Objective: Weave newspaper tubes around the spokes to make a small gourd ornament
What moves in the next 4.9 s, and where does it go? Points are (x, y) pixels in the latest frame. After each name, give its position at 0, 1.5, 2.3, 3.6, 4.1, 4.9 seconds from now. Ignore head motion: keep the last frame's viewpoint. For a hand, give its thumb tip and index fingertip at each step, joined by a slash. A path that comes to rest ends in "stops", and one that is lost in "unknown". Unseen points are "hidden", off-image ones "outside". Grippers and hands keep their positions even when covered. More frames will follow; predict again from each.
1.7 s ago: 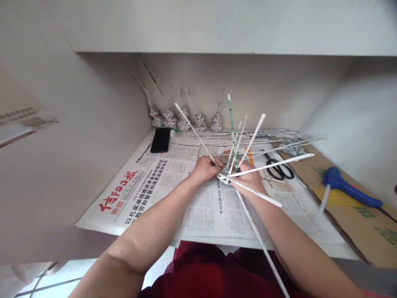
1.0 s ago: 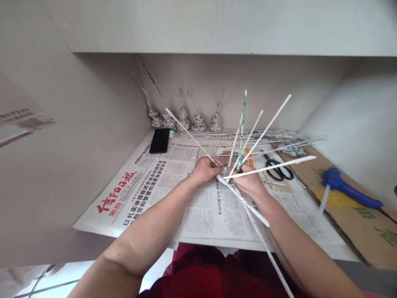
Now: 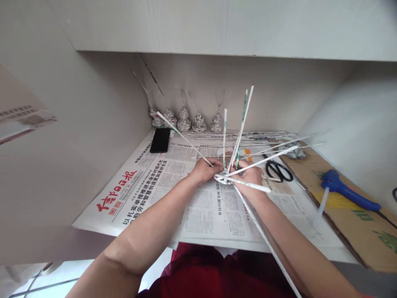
woven newspaper piece with long spokes: (225, 177) (228, 176) (228, 176) (225, 172) (225, 172) (220, 168)
left hand: (224, 169)/(223, 167) (228, 170)/(228, 169) (225, 168)/(227, 166) (224, 167)/(223, 164) (223, 166)/(221, 163) (222, 161)/(219, 158)
right hand: (230, 168)/(230, 169) (238, 157)/(239, 157) (234, 159)/(235, 153) (233, 173)/(234, 174) (232, 174)/(236, 178) (229, 172)/(228, 171)

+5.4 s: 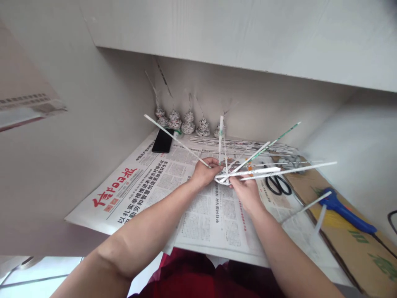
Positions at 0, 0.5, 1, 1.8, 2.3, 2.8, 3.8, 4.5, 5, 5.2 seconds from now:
woven newspaper piece with long spokes: (223, 177) (225, 181) (223, 185) (221, 187) (221, 188) (222, 187) (221, 189) (222, 186) (224, 187) (227, 187)
left hand: (227, 168)/(222, 166) (219, 184)/(228, 172) (219, 183)/(226, 176) (221, 180)/(221, 178) (221, 181)/(222, 179) (223, 176)/(224, 176) (228, 178)/(223, 176) (225, 175)/(221, 171) (227, 178)/(226, 175) (228, 178)/(228, 174)
right hand: (230, 175)/(228, 172) (229, 178)/(228, 175) (227, 180)/(228, 182) (226, 180)/(227, 184) (227, 182)/(225, 174) (226, 181)/(227, 179) unknown

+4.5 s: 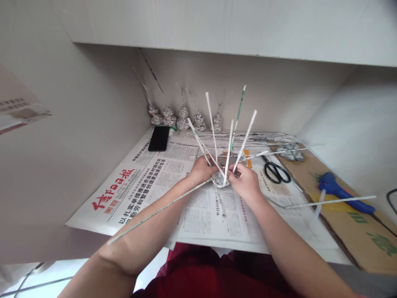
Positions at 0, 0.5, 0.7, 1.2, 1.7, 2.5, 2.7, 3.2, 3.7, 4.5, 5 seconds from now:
woven newspaper piece with long spokes: (221, 179) (223, 180) (226, 180) (225, 179) (224, 178) (223, 177) (223, 176) (223, 176) (223, 177) (219, 170) (216, 166)
left hand: (223, 169)/(219, 165) (225, 171)/(224, 168) (226, 171)/(226, 167) (224, 169)/(227, 166) (223, 168)/(223, 167) unknown
right hand: (227, 172)/(228, 169) (228, 169)/(229, 171) (232, 167)/(232, 172) (230, 167)/(230, 169) (228, 167)/(228, 164) (228, 168)/(228, 167) (230, 165)/(230, 165) (229, 166)/(227, 167) (227, 168)/(225, 166) (229, 165)/(229, 162) (227, 165)/(229, 155)

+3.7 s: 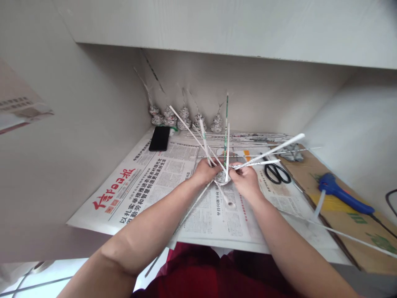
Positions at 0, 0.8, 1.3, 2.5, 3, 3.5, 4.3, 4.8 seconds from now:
woven newspaper piece with long spokes: (224, 177) (220, 170) (217, 166) (221, 168) (226, 169) (228, 173) (232, 170) (227, 171)
left hand: (227, 168)/(225, 164) (219, 161)/(218, 159) (218, 162)/(215, 160) (218, 164)/(221, 161) (221, 161)/(217, 162) (224, 162)/(223, 162) (242, 248)/(240, 251) unknown
right hand: (228, 168)/(226, 167) (230, 165)/(230, 163) (228, 165)/(230, 156) (221, 169)/(221, 167) (233, 158)/(225, 166) (231, 157)/(227, 165) (236, 159)/(236, 164) (232, 161)/(234, 164)

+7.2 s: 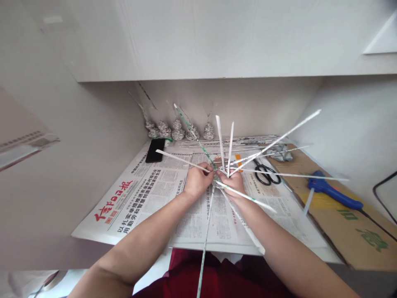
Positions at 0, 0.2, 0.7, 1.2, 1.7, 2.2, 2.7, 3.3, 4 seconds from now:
woven newspaper piece with long spokes: (218, 177) (217, 177) (218, 178) (218, 178) (217, 178) (213, 183) stops
right hand: (217, 171)/(217, 172) (217, 171)/(216, 171) (217, 172)/(217, 175) (218, 170)/(216, 172) (220, 168)/(217, 174) (213, 173)/(212, 178) (213, 174)/(213, 178) (215, 173)/(217, 174) (218, 168)/(220, 174)

